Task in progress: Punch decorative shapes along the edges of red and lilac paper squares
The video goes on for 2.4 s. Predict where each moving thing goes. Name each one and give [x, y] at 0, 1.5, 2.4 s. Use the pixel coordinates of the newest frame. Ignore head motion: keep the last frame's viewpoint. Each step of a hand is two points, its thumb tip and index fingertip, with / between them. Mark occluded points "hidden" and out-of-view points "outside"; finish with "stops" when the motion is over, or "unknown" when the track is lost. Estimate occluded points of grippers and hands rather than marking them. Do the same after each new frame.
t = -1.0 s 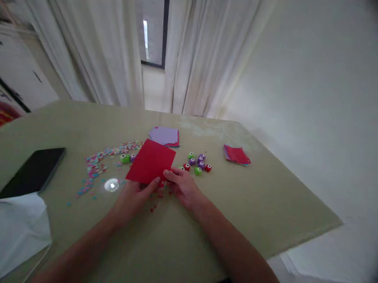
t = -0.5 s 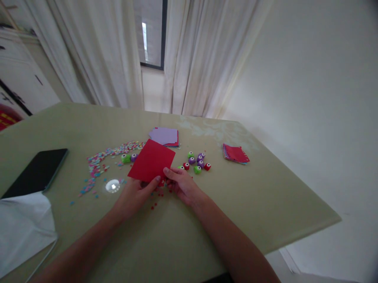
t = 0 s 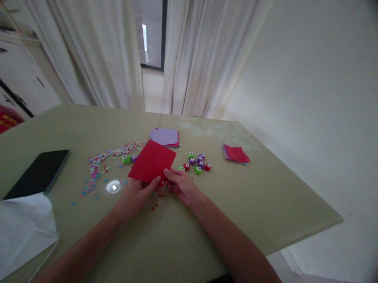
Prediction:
red paper square: [152, 164] [145, 170] [125, 157]
red craft punch: [168, 178] [165, 178] [177, 164]
left hand: [161, 176]/[163, 174] [161, 176]/[158, 176] [139, 160]/[140, 162]
right hand: [163, 171]/[163, 174] [158, 176]/[157, 181] [174, 171]/[169, 162]

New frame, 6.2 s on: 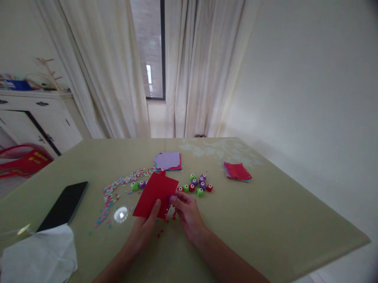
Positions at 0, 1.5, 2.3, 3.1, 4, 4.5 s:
purple craft punch: [173, 200] [169, 208] stops
left hand: [160, 197]/[161, 196] [160, 198]/[160, 202] [161, 203]/[159, 202] [162, 203]/[161, 203] [163, 203]/[163, 201] [163, 203]/[164, 198]
right hand: [170, 197]/[171, 193] [168, 200]/[165, 206] [166, 203]/[165, 210] [166, 203]/[165, 210] [165, 204]/[161, 208] [165, 204]/[161, 206]

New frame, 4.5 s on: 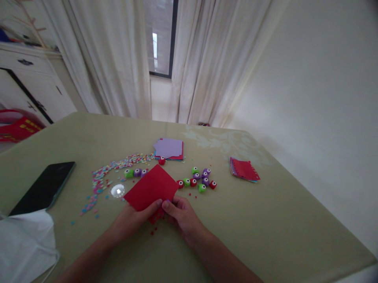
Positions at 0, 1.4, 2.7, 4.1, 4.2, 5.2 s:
red paper square: [151, 191] [126, 177] [141, 183] [146, 188] stops
purple craft punch: [165, 208] [176, 193] hidden [174, 191] stops
purple craft punch: hidden [153, 176] [172, 197] [169, 201] stops
left hand: [159, 197]/[161, 191] [138, 180]/[141, 181] [159, 194]/[157, 192] [160, 200]/[157, 191] [160, 200]/[157, 192] [158, 194]/[155, 189]
right hand: [162, 202]/[157, 201] [170, 190]/[169, 181] [172, 198]/[177, 183] [170, 202]/[174, 187] [169, 203]/[174, 187] [169, 198]/[168, 195]

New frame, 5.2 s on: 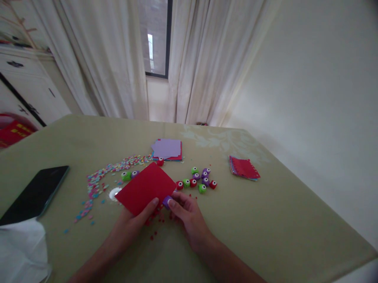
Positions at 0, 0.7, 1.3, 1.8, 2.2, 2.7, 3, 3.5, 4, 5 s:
red paper square: [146, 190] [150, 192] [151, 193] [151, 193] [152, 193] [147, 191] [140, 187] [122, 177] [131, 181] [144, 192]
purple craft punch: [168, 202] [167, 207] [166, 209] [165, 211] [165, 211] [166, 210] [168, 211] [160, 212] stops
red craft punch: [160, 162] [160, 162] [160, 162] [160, 162] [160, 162] [160, 162] [160, 162] [159, 163] [173, 195] [173, 206]
left hand: [156, 196]/[153, 191] [159, 200]/[158, 197] [160, 201]/[159, 201] [160, 202]/[159, 198] [160, 202]/[158, 198] [158, 200]/[157, 196] [150, 192]/[148, 190] [135, 181]/[137, 191] [147, 189]/[147, 194] [158, 200]/[152, 213]
right hand: [168, 200]/[167, 197] [165, 203]/[165, 207] [165, 204]/[167, 211] [165, 205]/[167, 210] [166, 205]/[166, 209] [166, 204]/[163, 207] [163, 212]/[165, 205] [158, 169]/[158, 156] [172, 200]/[170, 184] [166, 211]/[172, 196]

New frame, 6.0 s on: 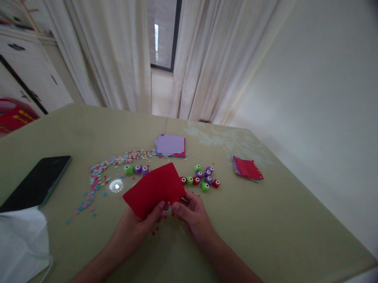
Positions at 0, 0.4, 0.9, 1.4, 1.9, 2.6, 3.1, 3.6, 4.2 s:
red paper square: [155, 189] [157, 190] [157, 191] [156, 187] [161, 185] [162, 186] [163, 186] [160, 185] [161, 188]
left hand: [164, 202]/[161, 206] [165, 203]/[164, 202] [165, 203]/[166, 198] [164, 198]/[160, 207] [163, 197]/[162, 203] [166, 201]/[168, 199] [164, 200]/[165, 199] [165, 200]/[168, 199] [165, 204]/[169, 201]
right hand: [172, 204]/[170, 195] [173, 202]/[170, 202] [172, 203]/[170, 202] [170, 209]/[169, 195] [164, 221]/[166, 199] [171, 206]/[170, 201] [167, 218]/[166, 197] [172, 205]/[169, 198] [172, 204]/[170, 197]

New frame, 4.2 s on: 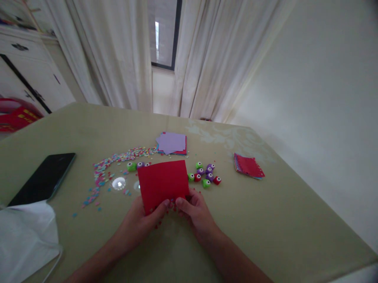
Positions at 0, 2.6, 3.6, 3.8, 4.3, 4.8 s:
red paper square: [164, 184] [120, 156] [143, 170] [146, 171] [151, 175] [151, 181]
purple craft punch: [147, 164] [154, 172] [178, 192] [179, 193] [182, 190] [185, 192]
left hand: [168, 199]/[171, 197] [130, 168]/[135, 178] [153, 182]/[152, 183] [157, 185]/[154, 185] [162, 191]/[159, 189] [166, 195]/[163, 187]
right hand: [175, 199]/[173, 193] [154, 175]/[153, 170] [175, 196]/[176, 185] [176, 195]/[175, 184] [177, 193]/[179, 188] [182, 190]/[185, 191]

